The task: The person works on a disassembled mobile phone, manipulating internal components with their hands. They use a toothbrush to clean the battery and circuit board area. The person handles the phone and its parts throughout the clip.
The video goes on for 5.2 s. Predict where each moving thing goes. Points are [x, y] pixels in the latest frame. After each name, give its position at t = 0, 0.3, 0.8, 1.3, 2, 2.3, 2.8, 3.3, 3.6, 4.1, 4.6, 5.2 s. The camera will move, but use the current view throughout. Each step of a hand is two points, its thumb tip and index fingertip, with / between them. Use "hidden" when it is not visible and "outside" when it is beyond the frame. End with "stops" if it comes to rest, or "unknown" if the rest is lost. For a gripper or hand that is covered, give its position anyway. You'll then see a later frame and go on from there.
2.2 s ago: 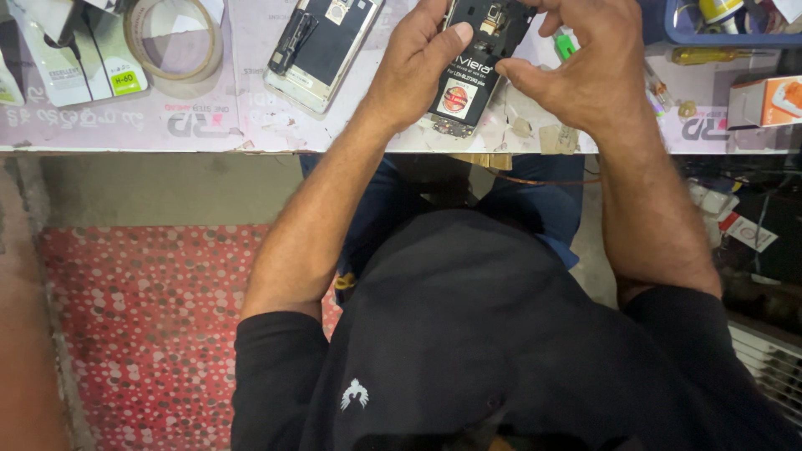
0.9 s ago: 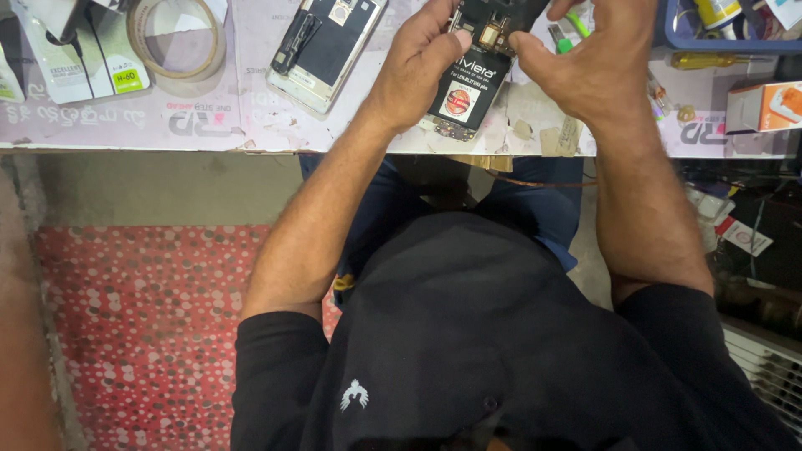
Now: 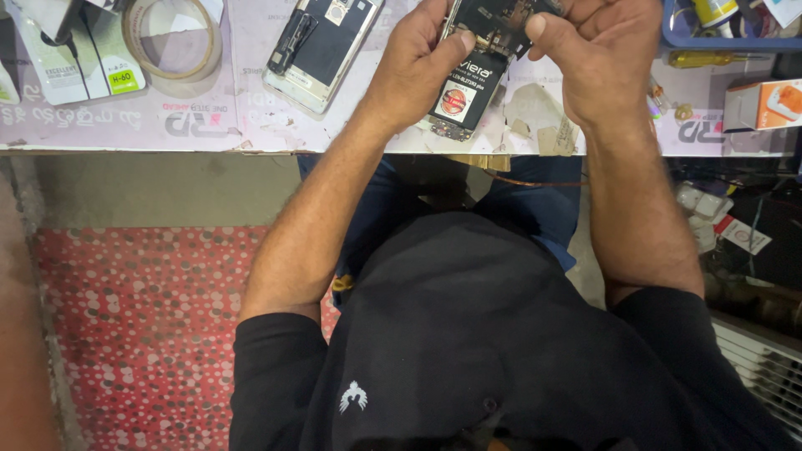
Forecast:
opened smartphone with black Riviera battery: [477, 58] [478, 58] [478, 57] [478, 57] [477, 58] [477, 59] [475, 57] [472, 56] [463, 50] [456, 41] stops
black plastic motherboard cover: [500, 21] [497, 20] [499, 20] [499, 15] [496, 18] [495, 19] [497, 14] [542, 11] [548, 15] [537, 18] [500, 3] [480, 1]
left hand: [468, 38]/[482, 16] [470, 43]/[484, 13] [463, 29]/outside [461, 31]/[483, 12] [462, 35]/[482, 3] [462, 29]/[483, 2] [459, 30]/outside [454, 37]/outside [452, 34]/[468, 8] [449, 23]/[459, 2] stops
right hand: [534, 26]/[557, 21] [527, 17]/[544, 14] [526, 17]/[535, 4] [507, 58]/outside [517, 55]/outside [517, 54]/outside [524, 41]/outside [541, 46]/outside [561, 61]/[586, 19] [544, 68]/[574, 24] [520, 49]/outside [515, 42]/outside

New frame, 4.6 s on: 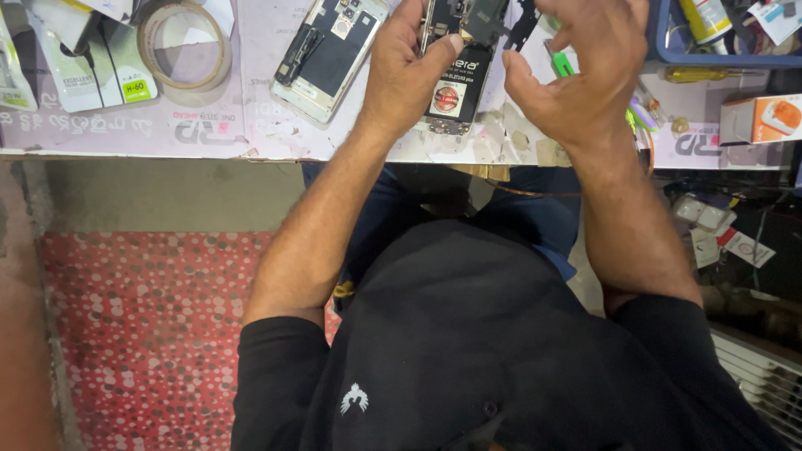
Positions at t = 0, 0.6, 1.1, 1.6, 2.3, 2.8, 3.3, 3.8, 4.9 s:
black plastic motherboard cover: [500, 18] [480, 15] [469, 15] [470, 12] [472, 13] stops
left hand: [456, 40]/[463, 13] [455, 39]/[461, 14] [465, 43]/[461, 10] [470, 42]/[462, 17] [468, 42]/[462, 19] [469, 44]/[463, 20] stops
right hand: [520, 61]/[541, 11] [515, 55]/[536, 8] [515, 33]/outside [519, 32]/outside [511, 40]/outside [512, 39]/outside [507, 40]/outside stops

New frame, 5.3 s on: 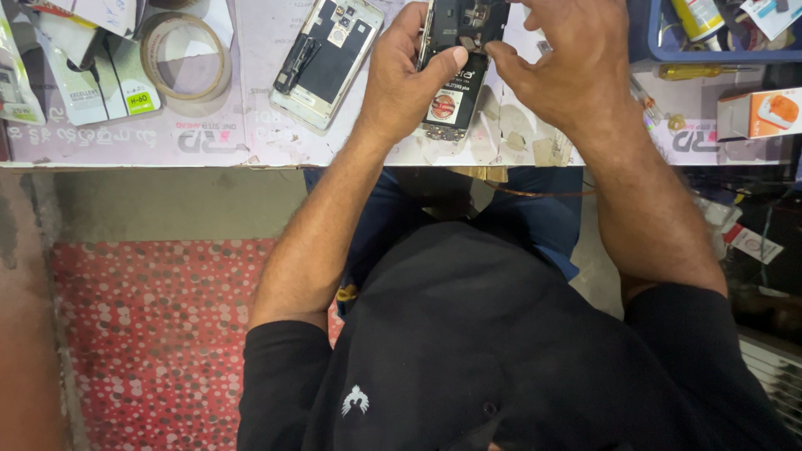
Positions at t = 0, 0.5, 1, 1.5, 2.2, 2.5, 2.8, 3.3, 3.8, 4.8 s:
opened smartphone with black Riviera battery: [459, 63] [460, 63] [460, 59] [460, 59] [459, 68] [454, 64] [471, 65] [477, 75] stops
black plastic motherboard cover: [467, 24] [467, 25] [461, 22] [461, 22] [457, 31] [449, 27] [459, 33] [460, 49] stops
left hand: [459, 53]/[459, 22] [446, 38]/[459, 14] [442, 37]/[451, 12] [432, 25]/[447, 34] [433, 31]/[454, 20] [426, 29]/[444, 13] [433, 32]/[446, 29] [443, 47]/[441, 22] [442, 48]/[441, 16] [439, 50]/[433, 16]
right hand: [497, 49]/outside [497, 43]/outside [460, 63]/[487, 48] [449, 61]/[474, 60] [456, 66]/[494, 52] [456, 69]/[507, 35] [490, 57]/[524, 30] [474, 88]/[500, 74] [469, 82]/[484, 66] [469, 74]/[484, 76]

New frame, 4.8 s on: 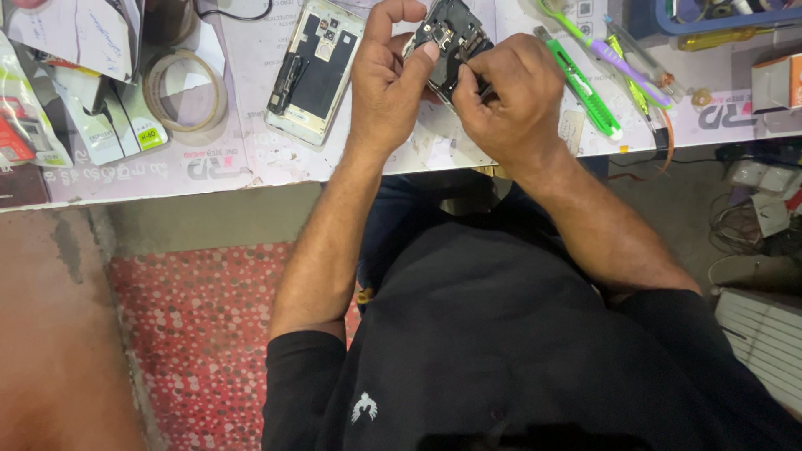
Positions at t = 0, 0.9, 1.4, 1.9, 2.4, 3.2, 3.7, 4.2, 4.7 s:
black plastic motherboard cover: [450, 40] [449, 41] [448, 42] [447, 37] [463, 33] [478, 41] [482, 42] [480, 43] [474, 47]
left hand: [432, 47]/[422, 12] [430, 49]/[426, 12] [434, 47]/[431, 15] [426, 38]/[420, 6] [428, 44]/[431, 7] [453, 52]/[456, 28] [453, 53]/[458, 34] [463, 59]/[456, 31] [461, 62]/[452, 32]
right hand: [464, 68]/[479, 70] [462, 72]/[473, 72] [461, 80]/[465, 65] [503, 62]/[492, 50] [498, 66]/[492, 59] [494, 54]/[496, 36] [479, 74]/[486, 38] [475, 72]/[484, 32] [474, 68]/[475, 39]

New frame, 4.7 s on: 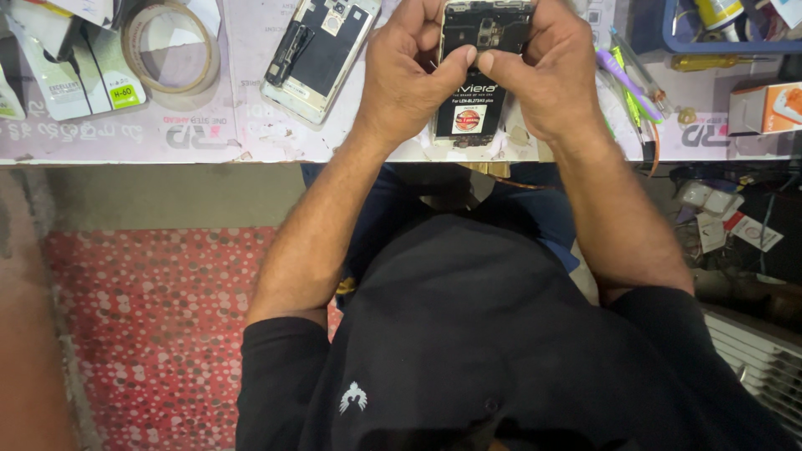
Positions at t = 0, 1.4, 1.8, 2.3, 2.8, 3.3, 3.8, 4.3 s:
opened smartphone with black Riviera battery: [477, 71] [481, 69] [480, 73] [481, 68] [488, 41] [509, 54] [516, 77] [528, 77]
black plastic motherboard cover: [485, 34] [487, 32] [487, 34] [489, 33] [497, 10] [514, 39] [522, 75] [531, 75]
left hand: [470, 48]/[465, 15] [473, 51]/[464, 16] [470, 48]/[466, 15] [465, 27]/[467, 17] outside [504, 45]/[505, 28] [515, 84]/[511, 68] [515, 87]/[513, 72]
right hand: [482, 55]/[487, 25] [512, 21]/[505, 24] [507, 46]/[503, 20] [506, 46]/[503, 22] [513, 15]/outside [520, 37]/[541, 20] [522, 80]/[544, 51] [538, 94]/[544, 53]

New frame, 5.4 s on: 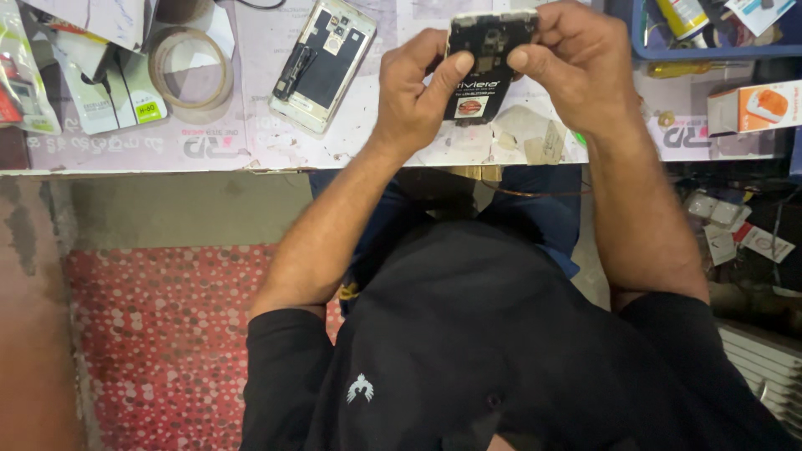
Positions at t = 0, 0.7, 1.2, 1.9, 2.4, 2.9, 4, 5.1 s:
opened smartphone with black Riviera battery: [484, 66] [469, 75] [477, 80] [472, 84] [480, 87] [487, 87] [496, 82] [483, 70]
black plastic motherboard cover: [490, 41] [474, 42] [482, 45] [479, 47] [487, 51] [497, 55] [509, 52] [493, 40]
left hand: [467, 60]/[469, 55] [451, 48]/[449, 68] [464, 52]/[454, 77] [469, 58]/[460, 68] [462, 74]/[465, 71] [467, 78]/[476, 73] [485, 77]/[478, 65] [465, 52]/[464, 53]
right hand: [515, 49]/[516, 38] [496, 59]/[498, 56] [512, 21]/[506, 30] [483, 75]/[491, 32] [488, 73]/[498, 32] [495, 76]/[495, 49] [485, 66]/[502, 27] [524, 28]/[508, 28]

